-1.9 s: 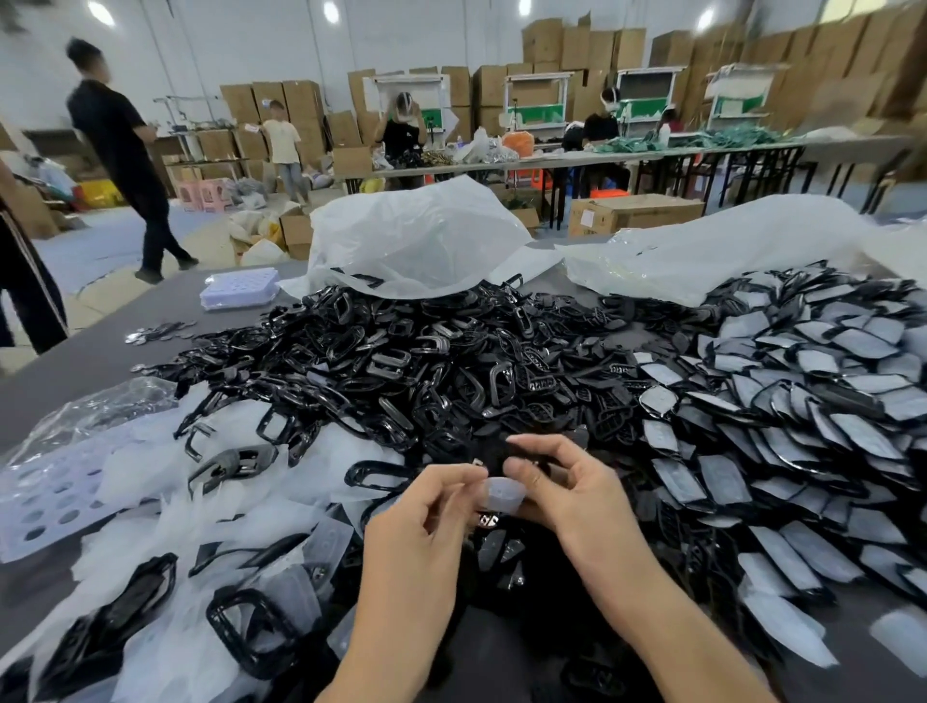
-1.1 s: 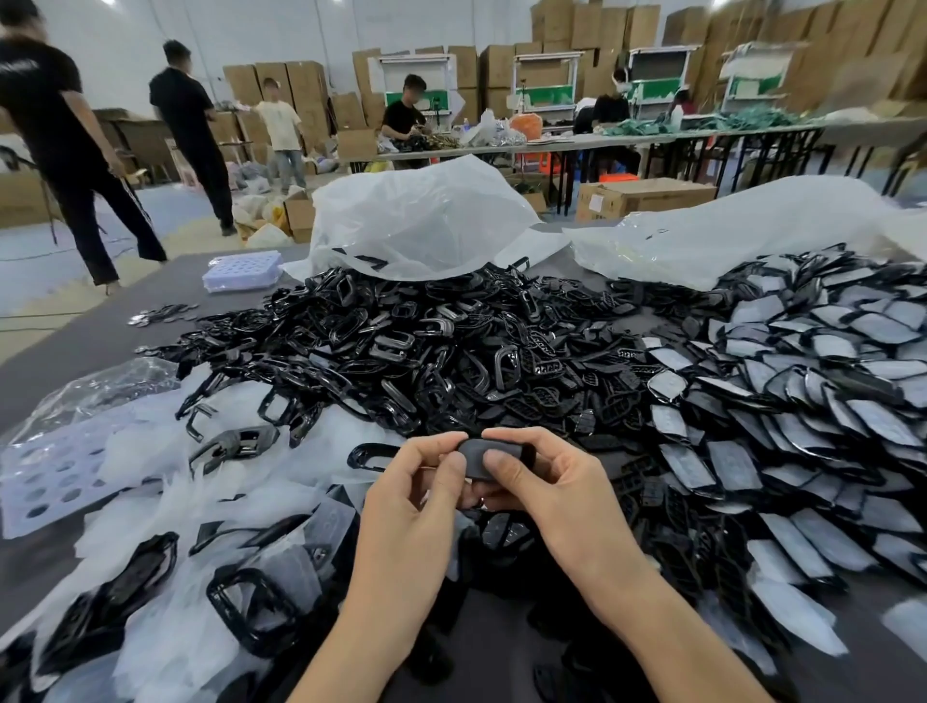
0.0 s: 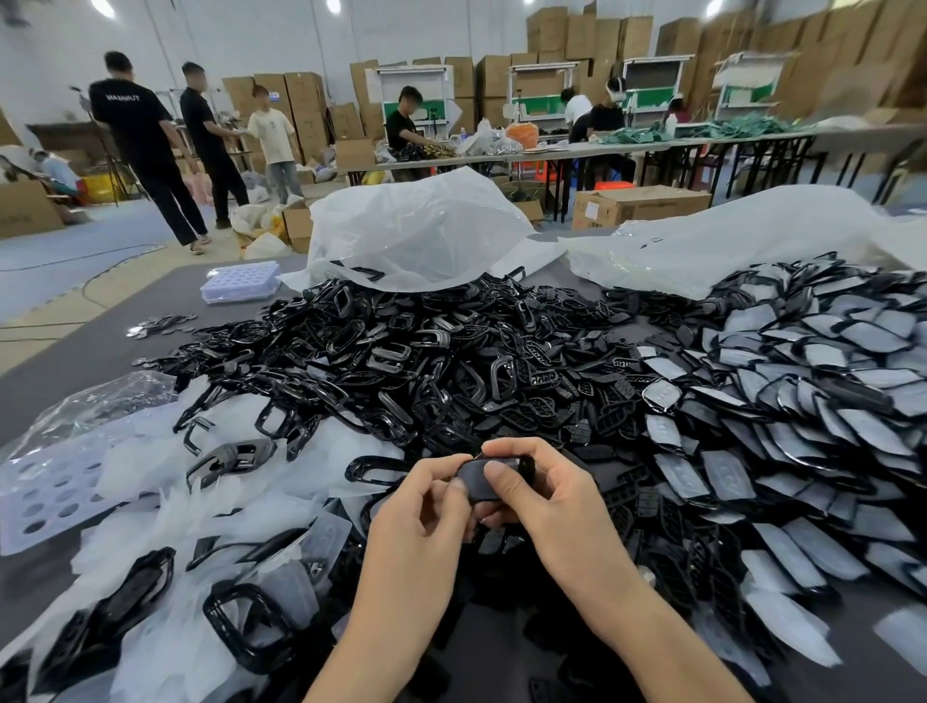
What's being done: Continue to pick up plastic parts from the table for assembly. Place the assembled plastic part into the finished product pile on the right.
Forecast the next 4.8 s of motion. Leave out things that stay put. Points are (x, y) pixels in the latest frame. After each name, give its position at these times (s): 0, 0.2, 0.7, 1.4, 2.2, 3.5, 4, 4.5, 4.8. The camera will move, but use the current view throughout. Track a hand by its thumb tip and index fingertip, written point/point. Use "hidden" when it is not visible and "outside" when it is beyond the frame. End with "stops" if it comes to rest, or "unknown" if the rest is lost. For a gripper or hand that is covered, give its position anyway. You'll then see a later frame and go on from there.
black plastic key fob shell: (501, 474) (495, 470) (504, 488) (533, 482) (503, 498) hidden hidden hidden hidden
translucent silicone pad: (488, 478) (484, 474) (495, 492) (531, 483) (500, 501) hidden hidden hidden hidden
glossy black plastic frame: hidden hidden hidden hidden hidden hidden (526, 482) (545, 471) (552, 442)
black plastic button insert: hidden hidden hidden hidden hidden hidden hidden (463, 503) (463, 474)
left hand: (458, 483)/(481, 472) (454, 479)/(477, 468) (469, 490)/(498, 461) (532, 565)/(570, 521) (491, 494)/(495, 469) (552, 590)/(547, 511) (458, 530)/(451, 505) (469, 495)/(460, 500) (465, 491)/(456, 467)
right hand: (486, 464)/(479, 447) (499, 456)/(476, 447) (480, 476)/(482, 474) (518, 458)/(559, 479) (474, 470)/(483, 486) (698, 393)/(773, 365) (514, 482)/(506, 455) (534, 460)/(519, 459) (542, 442)/(520, 411)

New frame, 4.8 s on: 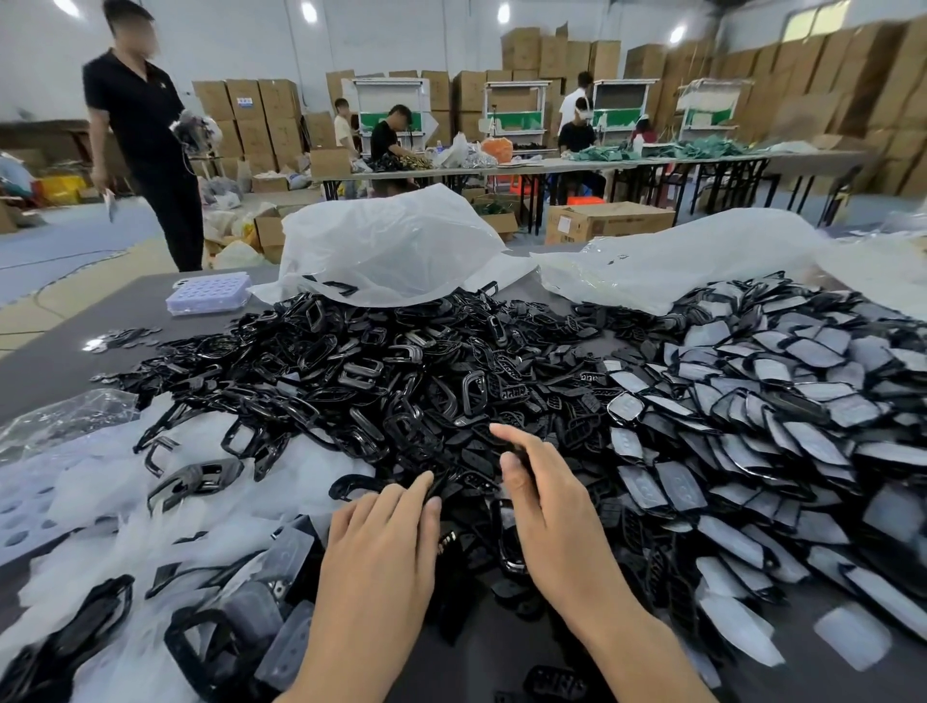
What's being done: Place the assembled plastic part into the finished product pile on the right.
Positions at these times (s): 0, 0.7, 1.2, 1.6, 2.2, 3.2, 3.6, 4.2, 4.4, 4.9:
glossy black plastic frame: (517, 457) (504, 474) (522, 464) (491, 480) (468, 490) (447, 490) (440, 497) (487, 473) (485, 471) (456, 473)
black plastic button insert: (432, 490) (427, 468) (439, 474) (445, 483) (445, 496) (441, 493) (437, 498) (474, 470) (472, 468) (446, 470)
translucent silicone pad: hidden hidden hidden hidden hidden hidden hidden (390, 600) (392, 576) (451, 503)
left hand: (433, 507)/(425, 483) (420, 492)/(434, 455) (428, 494)/(442, 487) (427, 491)/(434, 486) (430, 494)/(426, 495) (417, 485)/(427, 482) (420, 494)/(424, 469) (419, 563)/(409, 563) (401, 537)/(396, 553) (430, 496)/(439, 486)
right hand: (507, 457)/(487, 427) (466, 471)/(468, 465) (492, 463)/(486, 427) (504, 464)/(480, 444) (477, 459)/(456, 454) (461, 474)/(447, 463) (455, 481)/(433, 470) (481, 468)/(477, 461) (481, 468)/(478, 461) (458, 479)/(459, 467)

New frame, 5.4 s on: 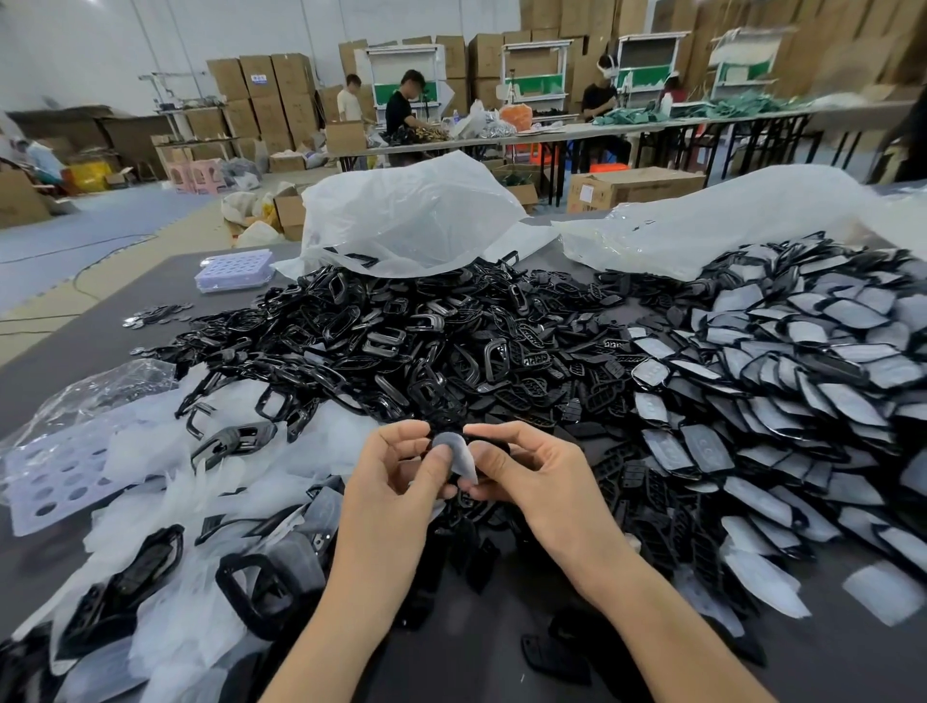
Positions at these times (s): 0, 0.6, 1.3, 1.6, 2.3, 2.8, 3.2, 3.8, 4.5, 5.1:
glossy black plastic frame: (463, 441) (488, 447) (500, 455) (498, 453) (497, 455) (508, 439) (507, 439) (509, 446) (489, 448) (502, 469)
translucent silicone pad: (456, 455) (478, 447) (491, 455) (491, 453) (489, 456) (503, 437) (502, 438) (505, 445) (479, 449) (500, 472)
left hand: (442, 446)/(432, 431) (437, 446)/(460, 433) (452, 456)/(475, 448) (459, 460)/(472, 447) (450, 463)/(473, 444) (471, 473)/(490, 433) (462, 466)/(473, 422) (474, 463)/(486, 438) (457, 453)/(465, 451) (475, 459)/(493, 445)
right hand: (471, 444)/(461, 429) (483, 444)/(478, 428) (477, 453)/(475, 435) (483, 453)/(474, 433) (467, 451)/(472, 436) (495, 436)/(487, 417) (492, 436)/(485, 417) (486, 443)/(486, 422) (484, 434)/(472, 427) (483, 451)/(503, 460)

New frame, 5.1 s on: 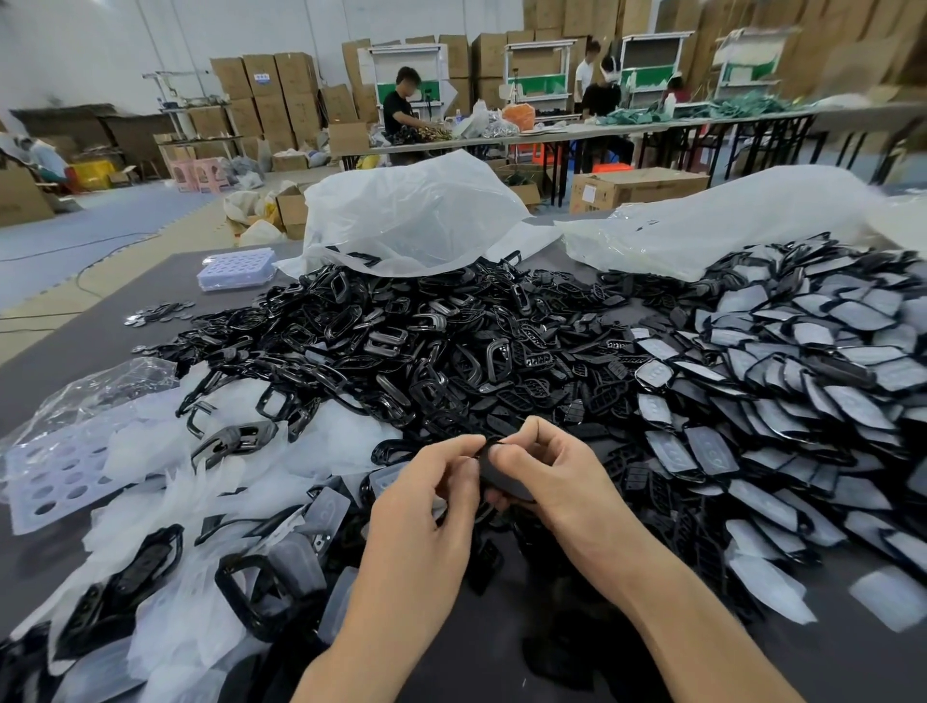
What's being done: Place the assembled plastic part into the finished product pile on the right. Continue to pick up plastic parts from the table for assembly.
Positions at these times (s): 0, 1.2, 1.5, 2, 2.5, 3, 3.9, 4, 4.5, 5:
glossy black plastic frame: (505, 471) (486, 462) (479, 451) hidden hidden hidden hidden hidden hidden hidden
translucent silicone pad: (503, 474) (482, 465) (468, 451) hidden hidden hidden hidden hidden hidden hidden
glossy black plastic frame: hidden hidden hidden hidden hidden (519, 472) (497, 469) (498, 463) (557, 427) (521, 439)
black plastic button insert: hidden hidden hidden hidden hidden hidden (459, 493) (454, 488) (405, 464) (415, 457)
left hand: (477, 461)/(496, 446) (463, 456)/(477, 452) (441, 451)/(454, 446) (441, 456)/(457, 436) (528, 552)/(506, 493) (438, 493)/(433, 466) (478, 495)/(492, 449) (478, 476)/(480, 441) (402, 431)/(437, 436) (387, 437)/(419, 403)
right hand: (486, 453)/(506, 462) (473, 446)/(466, 443) (485, 442)/(476, 434) (706, 366)/(733, 355) (521, 449)/(522, 403) (505, 463)/(498, 447) (492, 443)/(476, 444) (489, 449)/(481, 458) (537, 402)/(519, 410) (519, 426)/(495, 420)

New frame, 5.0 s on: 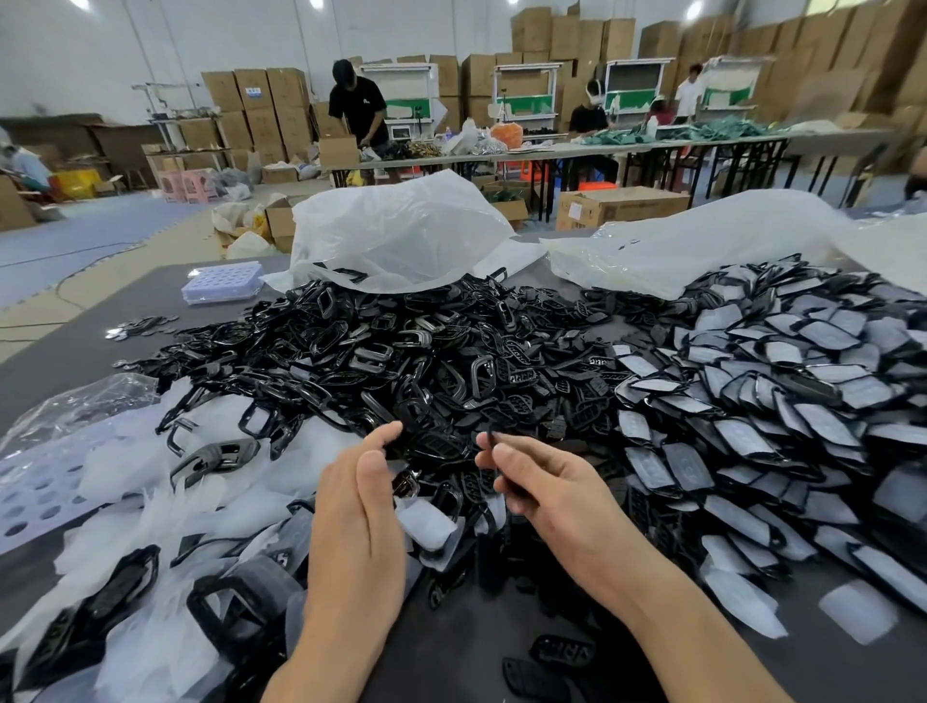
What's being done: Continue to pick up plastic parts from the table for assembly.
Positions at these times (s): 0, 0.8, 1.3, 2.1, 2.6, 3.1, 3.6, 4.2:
glossy black plastic frame: (500, 457) (512, 450) (506, 457) (456, 478) (454, 478) (478, 468) (494, 449) (476, 458)
black plastic button insert: (395, 476) (410, 466) (431, 484) (448, 480) (448, 480) (471, 468) (486, 446) (470, 453)
translucent silicone pad: (426, 523) (426, 523) (426, 523) (426, 523) (426, 523) (429, 518) (440, 483) (449, 486)
left hand: (366, 456)/(399, 421) (413, 467)/(437, 457) (426, 468)/(439, 454) (429, 470)/(425, 452) (434, 476)/(434, 450) (462, 490)/(455, 469) (432, 483)/(452, 468) (442, 485)/(444, 482)
right hand: (498, 444)/(475, 438) (513, 447)/(512, 430) (516, 456)/(498, 434) (474, 478)/(450, 452) (476, 471)/(454, 452) (485, 463)/(487, 452) (494, 449)/(494, 442) (477, 461)/(485, 453)

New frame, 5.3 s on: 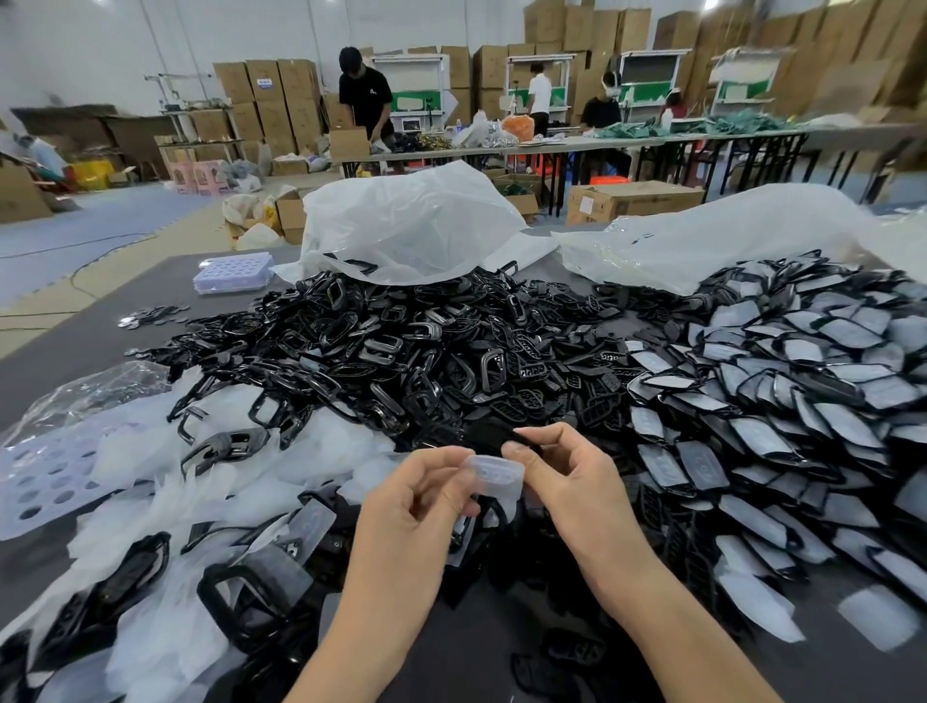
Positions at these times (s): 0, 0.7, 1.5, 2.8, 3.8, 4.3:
glossy black plastic frame: (503, 442) (480, 465) (492, 475) (498, 475) (497, 487) (503, 509)
translucent silicone pad: (494, 481) (467, 475) (478, 478) (485, 475) (492, 488) (500, 512)
left hand: (473, 474)/(482, 463) (451, 465)/(445, 469) (453, 484)/(484, 447) (458, 475)/(476, 469) (470, 487)/(488, 470) (469, 491)/(503, 471)
right hand: (504, 448)/(508, 438) (484, 453)/(474, 452) (476, 473)/(476, 457) (477, 473)/(476, 455) (475, 473)/(478, 468) (476, 486)/(496, 488)

